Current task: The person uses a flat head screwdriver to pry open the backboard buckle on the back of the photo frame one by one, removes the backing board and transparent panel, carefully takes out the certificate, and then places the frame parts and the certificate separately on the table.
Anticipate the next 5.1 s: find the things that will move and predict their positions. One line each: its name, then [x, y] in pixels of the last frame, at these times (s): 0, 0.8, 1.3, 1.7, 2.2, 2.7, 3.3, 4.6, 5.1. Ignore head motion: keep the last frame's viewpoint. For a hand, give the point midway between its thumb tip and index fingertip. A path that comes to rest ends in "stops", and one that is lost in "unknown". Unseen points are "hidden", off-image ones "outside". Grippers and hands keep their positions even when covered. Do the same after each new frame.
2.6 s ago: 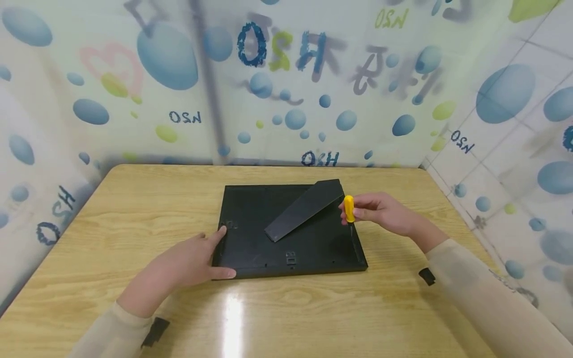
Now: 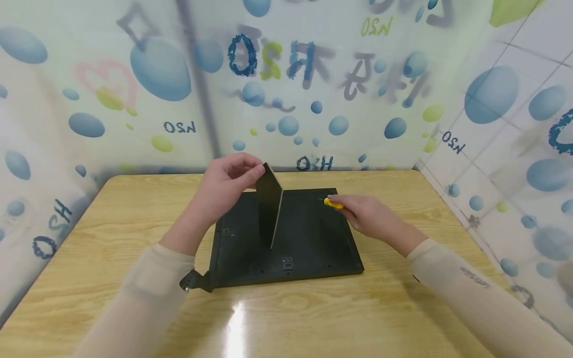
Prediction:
yellow-handled screwdriver: [333, 204] [322, 215] [319, 218] [318, 219] [315, 208] [315, 225] [317, 230] [318, 218] [316, 221]
left hand: [261, 170] [263, 172] [277, 177] stops
right hand: [330, 206] [320, 226] [315, 229] [313, 231] [315, 229] [315, 237] [313, 236] [310, 226] [307, 229]

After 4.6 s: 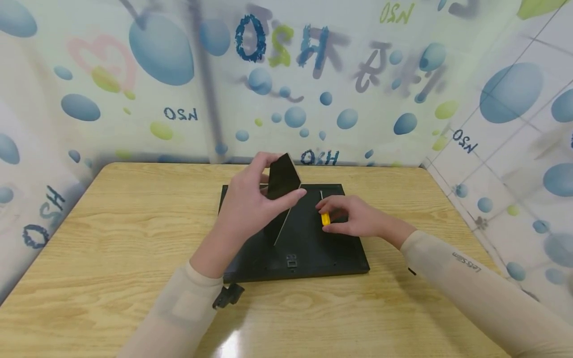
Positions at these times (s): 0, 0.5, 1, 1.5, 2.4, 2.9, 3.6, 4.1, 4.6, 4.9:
yellow-handled screwdriver: [325, 216] [322, 218] [324, 216] [332, 190] [328, 169] [329, 167] [328, 165] [323, 182] [316, 182] [314, 186]
right hand: [317, 224] [313, 226] [315, 223] [321, 193] [319, 162] [321, 157] [321, 156] [305, 171] [301, 177] [299, 183]

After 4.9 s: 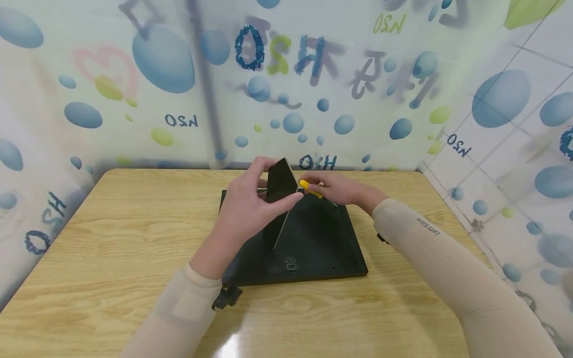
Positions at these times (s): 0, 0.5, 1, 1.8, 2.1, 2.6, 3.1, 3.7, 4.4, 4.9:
yellow-handled screwdriver: [312, 190] [309, 195] [309, 201] [313, 204] [316, 201] [333, 189] [318, 201] [332, 195] [330, 194] [339, 189]
right hand: [298, 187] [295, 194] [295, 200] [300, 202] [303, 199] [321, 186] [307, 197] [321, 190] [321, 188] [331, 183]

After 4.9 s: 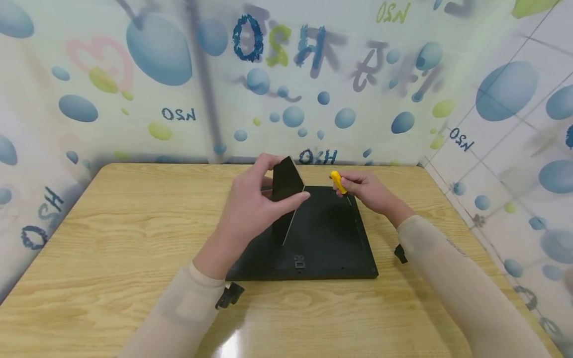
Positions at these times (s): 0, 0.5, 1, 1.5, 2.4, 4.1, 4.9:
yellow-handled screwdriver: [339, 185] [362, 182] [349, 185] [360, 184] [376, 173] [436, 262] [427, 255]
black backing board with stand: [299, 228] [301, 228] [302, 228] [300, 229] [304, 228] [299, 230] [286, 233]
black photo frame: [299, 232] [299, 232] [299, 232] [299, 232] [299, 232] [299, 232] [287, 236]
left hand: [293, 181] [294, 182] [294, 180] [294, 181] [299, 176] [268, 232] [257, 235]
right hand: [331, 178] [349, 173] [335, 178] [350, 176] [355, 164] [391, 228] [345, 236]

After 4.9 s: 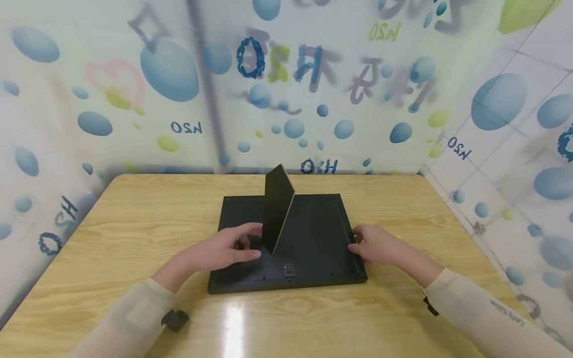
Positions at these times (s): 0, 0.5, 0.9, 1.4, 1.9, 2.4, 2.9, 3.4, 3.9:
black backing board with stand: [286, 239] [288, 239] [286, 237] [279, 234] [282, 232] [282, 220] [244, 198] [182, 186] [135, 209]
black photo frame: [286, 242] [288, 242] [287, 240] [279, 239] [282, 239] [281, 244] [269, 252] stops
left hand: [258, 241] [270, 235] [265, 234] [256, 231] [257, 229] [255, 213] [216, 192] [119, 189] [58, 216]
right hand: [345, 243] [345, 242] [342, 235] [336, 245] [333, 244] [328, 244] [291, 213] [230, 207] [199, 231]

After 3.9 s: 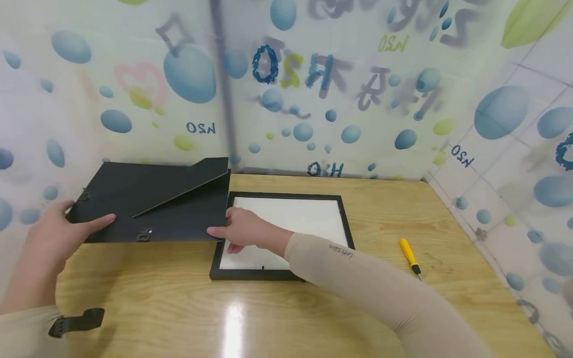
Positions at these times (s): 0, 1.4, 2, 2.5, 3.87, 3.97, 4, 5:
black backing board with stand: [156, 201] [177, 211] stops
black photo frame: [282, 234] [282, 234] [282, 234] [282, 234] [307, 217] stops
white certificate sheet: [284, 228] [284, 228] [284, 228] [284, 228] [284, 228] [284, 228] [284, 228] [308, 218]
left hand: [82, 206] [135, 229] [136, 228] [153, 218] [236, 215] stops
right hand: [211, 225] [223, 234] [270, 213] [348, 210] [286, 235] [267, 240] [262, 241] [242, 249]

